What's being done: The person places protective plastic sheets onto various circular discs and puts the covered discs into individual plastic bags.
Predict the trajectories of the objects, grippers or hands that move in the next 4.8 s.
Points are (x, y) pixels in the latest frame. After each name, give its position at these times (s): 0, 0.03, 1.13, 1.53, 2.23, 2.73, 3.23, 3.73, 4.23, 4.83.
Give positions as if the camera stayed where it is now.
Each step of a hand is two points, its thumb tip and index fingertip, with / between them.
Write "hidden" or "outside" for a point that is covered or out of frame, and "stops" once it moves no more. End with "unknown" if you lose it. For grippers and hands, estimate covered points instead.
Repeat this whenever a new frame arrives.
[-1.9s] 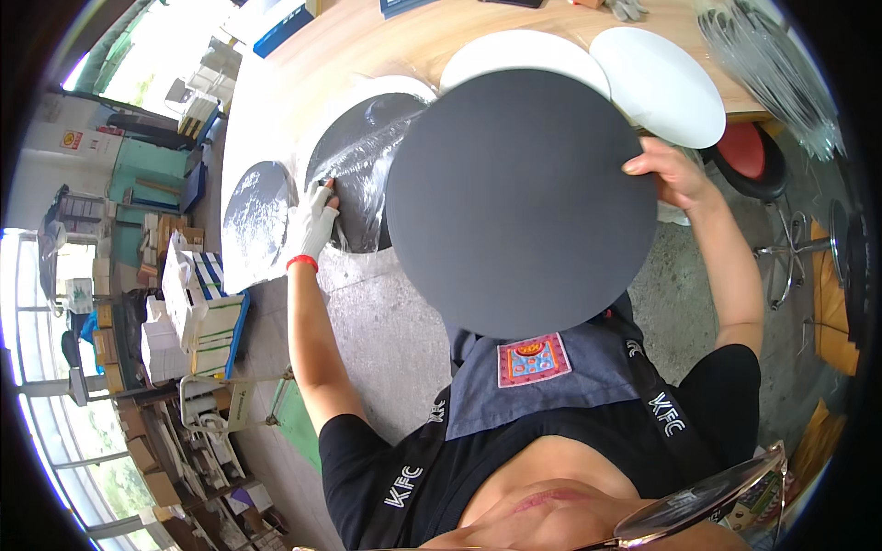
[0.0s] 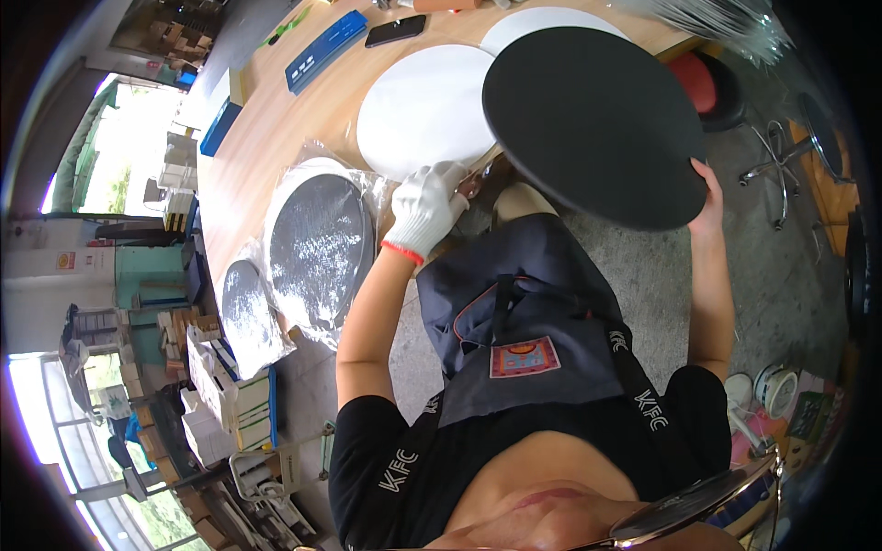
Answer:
large black disc: (595, 127) (592, 134) (600, 196) (609, 199) (579, 206) (566, 202) (519, 157) (458, 135) (483, 148) (431, 133)
clear plastic bag: (434, 121) (432, 122) (438, 122) (435, 122) (435, 122) (429, 123) (427, 123) (411, 131) (441, 136) (431, 140)
left hand: (467, 189)/(463, 175) (464, 195)/(459, 184) (487, 204)/(489, 183) (449, 195)/(448, 173) (437, 202)/(436, 186) (425, 196)/(421, 194) (418, 204)/(421, 194) (425, 222)/(429, 206) (435, 236)/(439, 225) (452, 256)/(456, 246)
right hand: (696, 163)/(683, 148) (694, 164)/(680, 149) (696, 171)/(678, 148) (699, 177)/(682, 154) (668, 171)/(650, 154) (656, 171)/(639, 155) (601, 173)/(596, 154) (522, 170)/(524, 170) (529, 212)/(526, 206) (469, 178)/(469, 188)

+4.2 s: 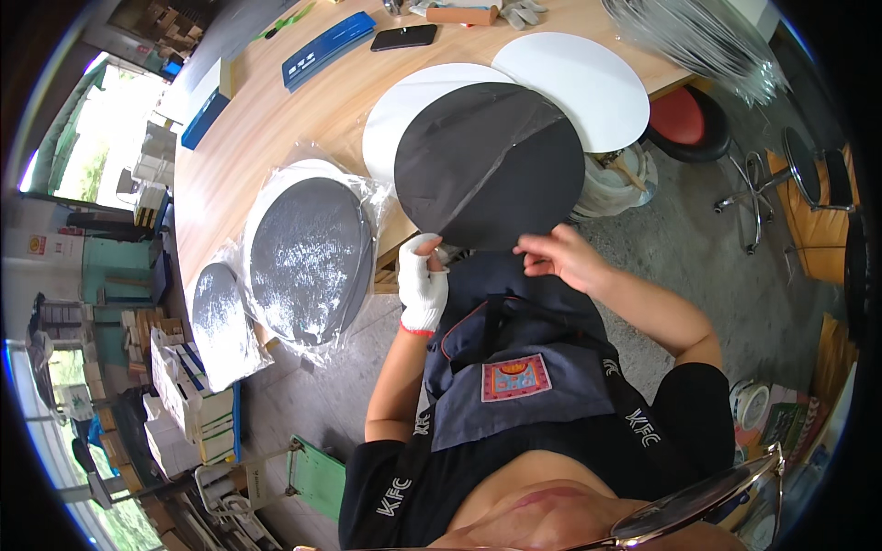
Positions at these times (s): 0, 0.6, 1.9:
large black disc: (489, 165) (438, 145) (427, 142)
clear plastic bag: (448, 149) (437, 152) (430, 142)
left hand: (432, 251)/(439, 240) (447, 271)/(454, 262) (476, 184)/(468, 156)
right hand: (531, 232)/(526, 225) (471, 194)/(472, 203) (553, 101)/(564, 97)

